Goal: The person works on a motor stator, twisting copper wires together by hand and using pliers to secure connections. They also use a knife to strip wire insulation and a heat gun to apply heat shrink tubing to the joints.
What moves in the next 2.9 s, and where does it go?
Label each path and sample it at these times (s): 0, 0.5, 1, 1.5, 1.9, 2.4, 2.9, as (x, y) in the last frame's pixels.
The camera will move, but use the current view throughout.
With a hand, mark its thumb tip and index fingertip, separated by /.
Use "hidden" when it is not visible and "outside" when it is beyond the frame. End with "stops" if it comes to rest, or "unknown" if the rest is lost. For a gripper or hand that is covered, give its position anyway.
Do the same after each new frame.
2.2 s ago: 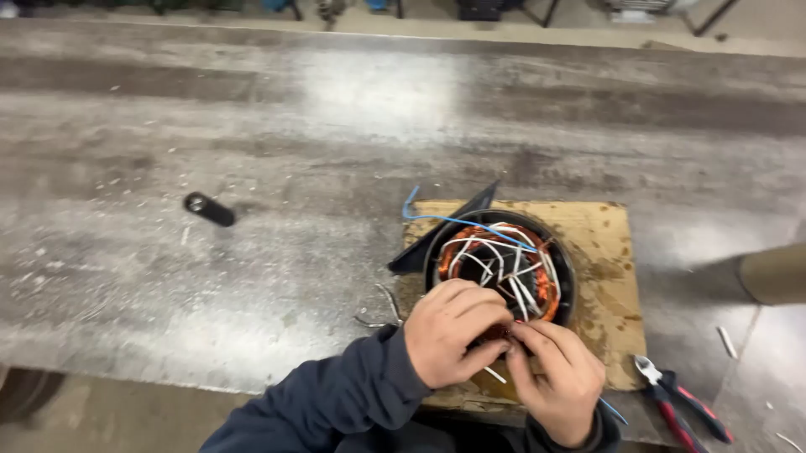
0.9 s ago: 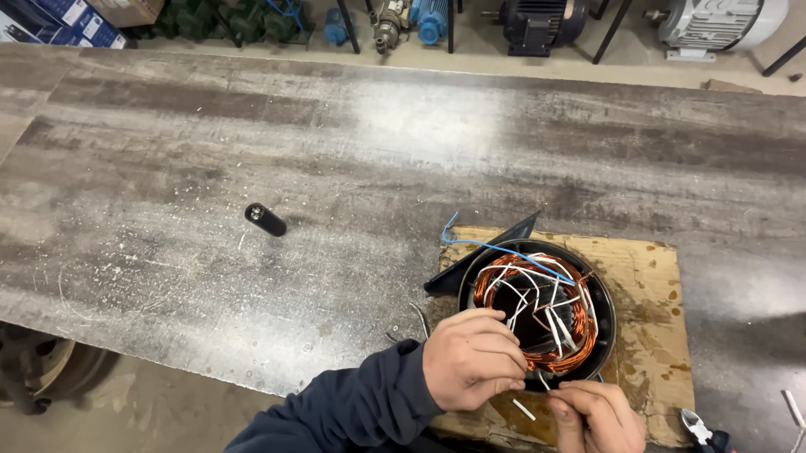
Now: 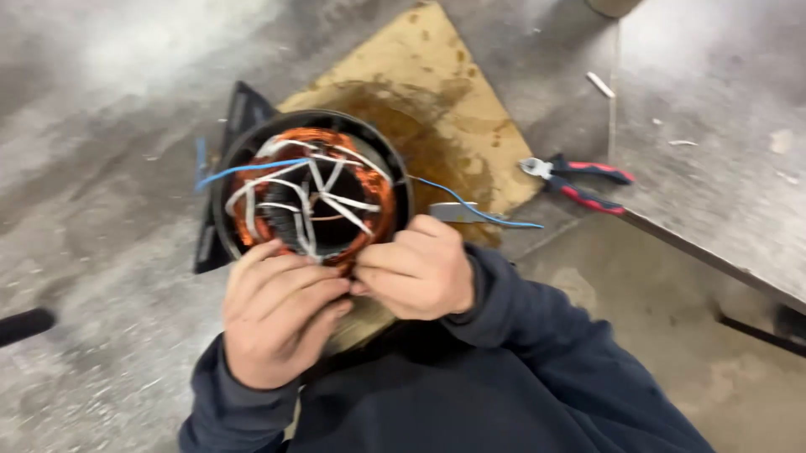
left hand: (350, 303)/(344, 282) (359, 309)/(354, 295) (349, 299)/(335, 281) (350, 285)/(337, 276) (348, 286)/(337, 277) (349, 282)/(337, 272) (344, 274)/(338, 265)
right hand: (361, 281)/(365, 270) (395, 325)/(404, 301) (391, 271)/(385, 262) (365, 276)/(362, 265) stops

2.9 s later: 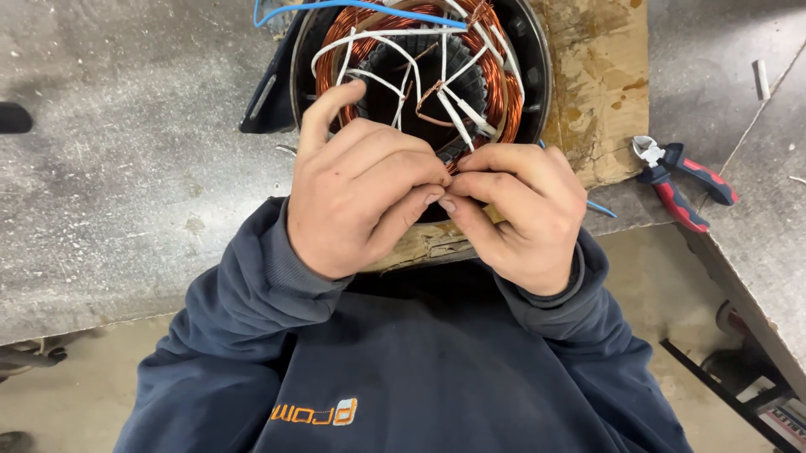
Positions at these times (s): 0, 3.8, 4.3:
right hand: (444, 195)/(458, 181) (522, 313)/(503, 295) (534, 267)/(552, 264)

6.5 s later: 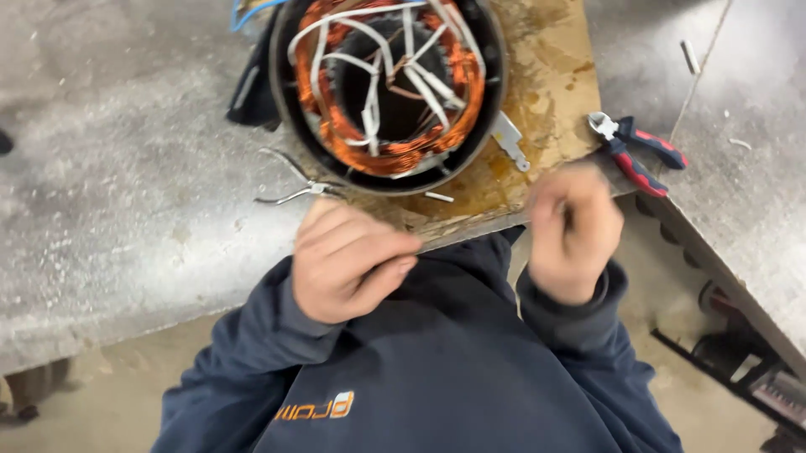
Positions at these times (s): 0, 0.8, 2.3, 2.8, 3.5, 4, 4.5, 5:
short blue wire with stripped end: hidden hidden (377, 157) (393, 143) (376, 143) (363, 143) (339, 132) (373, 128)
left hand: (412, 262)/(415, 244) (163, 254)/(151, 220) (379, 169)/(363, 160) (376, 150)/(374, 124) (358, 157)/(348, 132) (370, 164)/(363, 138) (367, 154)/(362, 131) (390, 147)/(406, 109)
right hand: (541, 184)/(542, 186) (448, 208)/(457, 200) (418, 149)/(422, 138) (409, 145)/(418, 128) (408, 168)/(417, 135) (401, 158)/(417, 151) (404, 160)/(417, 139) (411, 154)/(428, 146)

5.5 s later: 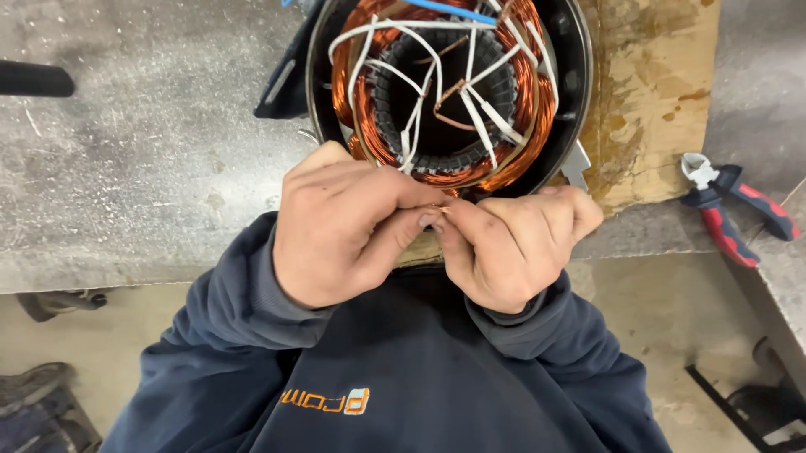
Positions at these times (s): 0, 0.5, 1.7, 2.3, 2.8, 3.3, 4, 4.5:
short blue wire with stripped end: (436, 210) hidden hidden hidden hidden hidden hidden (433, 295)
left hand: (428, 213)/(429, 198) (440, 219)/(454, 194) (447, 195)/(441, 165) (432, 196)/(417, 166) (425, 209)/(424, 199) (377, 324)/(352, 207) (355, 379)/(421, 203) (415, 307)/(424, 279)
right hand: (438, 205)/(459, 202) (450, 219)/(465, 199) (458, 221)/(472, 203) (450, 211)/(465, 190) (437, 191)/(470, 179) (455, 207)/(483, 183) (377, 302)/(382, 283) (436, 285)/(452, 275)

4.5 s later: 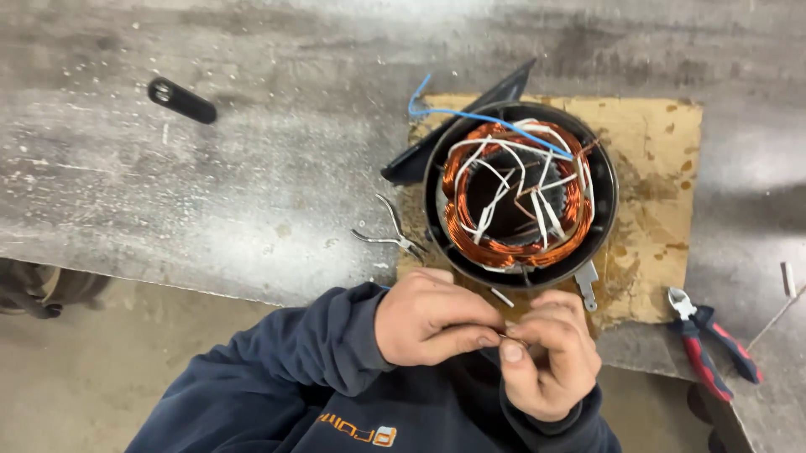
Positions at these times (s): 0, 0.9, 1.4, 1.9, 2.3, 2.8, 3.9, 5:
short blue wire with stripped end: (506, 337) (499, 311) (492, 308) (366, 248) (364, 244) (361, 249) (355, 232) (359, 225)
left hand: (493, 343)/(504, 321) (486, 318)/(495, 304) (481, 313)/(483, 304) (485, 278)/(485, 259) (478, 266)/(489, 245) (478, 259)/(483, 242) (468, 258)/(455, 255) (458, 259)/(454, 254)
right hand: (506, 332)/(521, 326) (498, 312)/(525, 302) (484, 310)/(508, 292) (525, 275)/(539, 259) (509, 279)/(515, 249) (503, 257)/(506, 239) (491, 262)/(496, 247) (514, 280)/(507, 239)

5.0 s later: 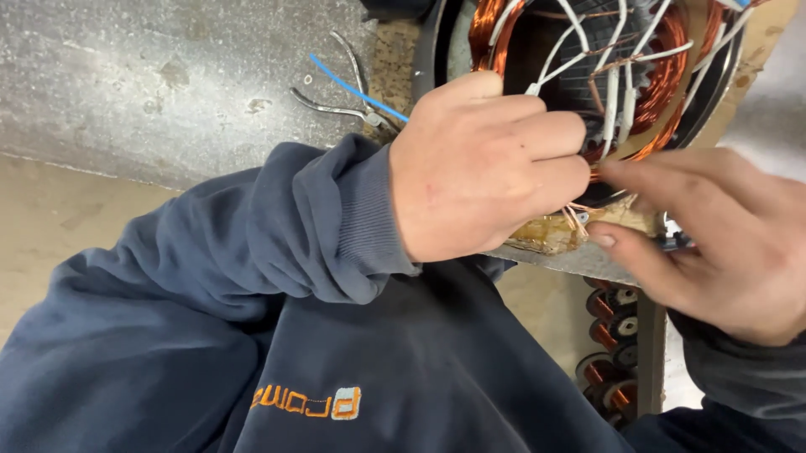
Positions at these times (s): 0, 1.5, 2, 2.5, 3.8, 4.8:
short blue wire with stripped end: (365, 97) (428, 131) (429, 133) (428, 127) (416, 137) (421, 155)
left hand: (536, 189)/(543, 188) (607, 241)/(593, 239) (596, 245)/(585, 245) (599, 239)/(590, 240) (606, 235)/(597, 233) (604, 237)/(595, 244)
right hand: (595, 223)/(616, 165) (605, 260)/(592, 267) (620, 280)/(634, 270) (671, 249)/(666, 218) (613, 261)/(613, 256) (613, 256)/(611, 250)

